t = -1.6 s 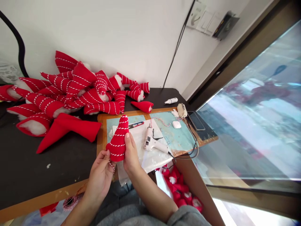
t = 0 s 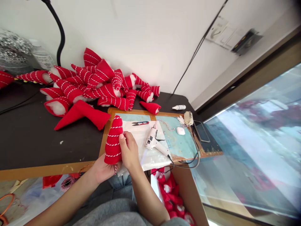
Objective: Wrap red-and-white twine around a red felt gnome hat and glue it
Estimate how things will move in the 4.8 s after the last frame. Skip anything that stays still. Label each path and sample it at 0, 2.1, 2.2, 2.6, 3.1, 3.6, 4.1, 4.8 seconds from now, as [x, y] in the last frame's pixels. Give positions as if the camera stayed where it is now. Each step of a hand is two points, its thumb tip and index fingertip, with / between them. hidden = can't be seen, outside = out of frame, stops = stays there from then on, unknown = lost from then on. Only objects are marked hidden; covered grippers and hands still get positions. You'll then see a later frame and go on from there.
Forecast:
red felt gnome hat: [114, 142] [136, 143] [137, 144] [137, 145] [131, 147] [112, 154] [114, 159] [110, 155]
red-and-white twine: [115, 168] hidden [92, 171] [101, 154] [102, 160] [84, 174] [103, 141] [103, 143]
left hand: [118, 146]/[121, 136] [119, 161]/[122, 164] [122, 150]/[126, 152] [122, 131]/[120, 133] [120, 133]/[116, 135] [112, 132]/[111, 135] [111, 145]/[107, 135] [109, 143]/[104, 133]
right hand: [121, 133]/[118, 138] [133, 142]/[137, 140] [132, 143]/[136, 141] [134, 151]/[139, 139] [126, 155]/[135, 142] [128, 139]/[127, 131] [106, 140]/[110, 136] [110, 138]/[112, 135]

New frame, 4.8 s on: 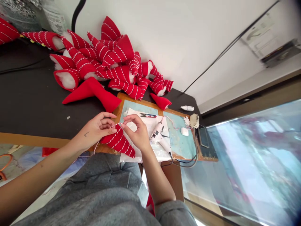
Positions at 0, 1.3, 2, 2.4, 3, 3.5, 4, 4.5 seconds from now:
red felt gnome hat: [119, 141] [116, 147] [116, 147] [117, 146] [120, 149] [121, 145] [119, 136] [120, 137]
red-and-white twine: [113, 127] [112, 130] [113, 129] [100, 138] [119, 130] [100, 149] [103, 144] [104, 145]
red and black thread snips: [148, 116] [148, 116] [148, 116] [148, 116] [148, 116] [148, 116] [144, 114] [140, 125]
left hand: [120, 129]/[114, 118] [77, 124]/[76, 132] [85, 125]/[76, 135] [102, 125]/[100, 130] [122, 132]/[119, 127] [124, 132]/[121, 133] [119, 129]/[114, 130] [119, 131]/[115, 133]
right hand: [121, 124]/[123, 121] [122, 131]/[124, 131] [122, 130]/[123, 130] [122, 130]/[124, 128] [124, 128]/[129, 123] [141, 124]/[138, 115] [143, 118]/[145, 114] [144, 124]/[139, 132]

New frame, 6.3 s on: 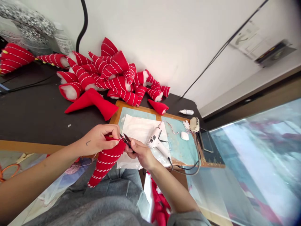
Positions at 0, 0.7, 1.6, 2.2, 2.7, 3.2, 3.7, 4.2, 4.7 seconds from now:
red felt gnome hat: [107, 161] [105, 153] [118, 135] [125, 121] [127, 124] stops
red-and-white twine: [94, 157] [94, 153] [99, 141] [96, 153] stops
red and black thread snips: [128, 141] [134, 133] [140, 125] [142, 122] stops
white hot glue gun: [156, 139] [156, 139] [156, 139] [156, 139] [155, 138] [148, 150] [139, 149] [149, 150] [156, 135]
left hand: [119, 140]/[112, 144] [111, 132]/[106, 135] [122, 120]/[118, 123] [121, 132]/[123, 137] [119, 136]/[124, 139] [120, 134]/[124, 136] stops
right hand: [129, 139]/[127, 151] [134, 134]/[133, 144] [119, 117]/[121, 121] [125, 134]/[124, 135] [158, 149]/[159, 137] [143, 155]/[143, 157] [134, 153]/[138, 159] [144, 153]/[148, 158] [158, 139]/[158, 131]

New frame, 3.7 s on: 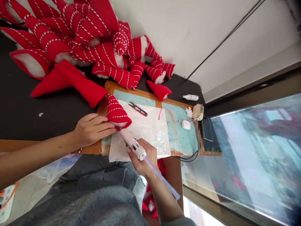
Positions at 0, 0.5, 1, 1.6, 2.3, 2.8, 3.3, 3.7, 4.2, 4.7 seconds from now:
red felt gnome hat: [118, 114] [117, 114] [117, 113] [115, 111] [117, 111] [115, 110] [116, 110] [116, 110] [115, 110] [116, 104]
red-and-white twine: [80, 151] [80, 151] [79, 151] [78, 151] [79, 151] [79, 151] [80, 151] [79, 151] [79, 151] [80, 138]
white hot glue gun: [134, 145] [145, 145] [155, 126] [158, 128] stops
left hand: [111, 126]/[116, 129] [112, 125]/[116, 129] [110, 124]/[115, 128] [110, 124]/[114, 127] [110, 124]/[116, 127] [110, 124]/[117, 127] [109, 124]/[117, 127] [111, 124]/[118, 128] [110, 123]/[118, 128] [103, 108]/[103, 109]
right hand: [128, 148]/[133, 153] [141, 147]/[145, 152] [157, 130]/[157, 121] [118, 131]/[121, 130] [123, 128]/[120, 126] [120, 123]/[118, 123] [126, 125]/[121, 125] [123, 125]/[117, 125] [124, 124]/[117, 122] [107, 124]/[139, 90]

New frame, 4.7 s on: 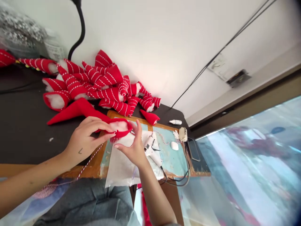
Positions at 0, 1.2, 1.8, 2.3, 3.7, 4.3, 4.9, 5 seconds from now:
red felt gnome hat: [120, 129] [111, 144] [113, 136] [116, 137] [126, 132] [116, 143] [106, 156] [105, 157]
red-and-white twine: [93, 156] [89, 164] [76, 181] [77, 179] [97, 154] [84, 170] [105, 142] [105, 142]
left hand: [112, 133]/[111, 133] [105, 130]/[108, 126] [112, 142]/[110, 130] [112, 143]/[112, 131] [119, 122]/[123, 119] [107, 142]/[117, 143] [87, 168]/[103, 170] [86, 168]/[105, 170]
right hand: [112, 145]/[136, 120] [114, 137]/[126, 125] [121, 136]/[126, 134] [124, 130]/[125, 136] [130, 130]/[128, 131] [127, 138]/[144, 128] [105, 159]/[105, 161] [102, 160]/[104, 162]

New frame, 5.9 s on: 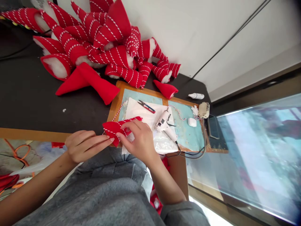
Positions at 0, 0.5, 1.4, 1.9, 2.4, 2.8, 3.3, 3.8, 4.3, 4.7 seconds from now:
red felt gnome hat: [119, 129] [117, 124] [121, 125] [128, 126] [135, 126] [134, 125] [134, 124] [135, 135] [134, 135] [131, 136]
red-and-white twine: [117, 114] [120, 110] [99, 139] [108, 126] [113, 126] [113, 126] [113, 126] [116, 126] [113, 123] [106, 138]
white hot glue gun: [165, 124] [165, 124] [163, 122] [155, 163] [147, 159] [146, 158] [149, 160] [161, 137] [164, 132] [155, 127]
left hand: [103, 137]/[112, 140] [102, 128]/[105, 130] [106, 126]/[109, 124] [118, 122]/[123, 122] [126, 124]/[129, 123] [124, 124]/[127, 123] [124, 124]/[127, 122] [130, 123]/[131, 124] [129, 121]/[128, 121] [126, 120]/[130, 110]
right hand: [115, 131]/[120, 129] [121, 132]/[124, 127] [167, 133]/[167, 123] [144, 168]/[142, 165] [139, 167]/[140, 169] [139, 166]/[141, 170] [140, 166]/[141, 166] [148, 135]/[149, 128] [150, 130]/[152, 127] [144, 131]/[147, 132]

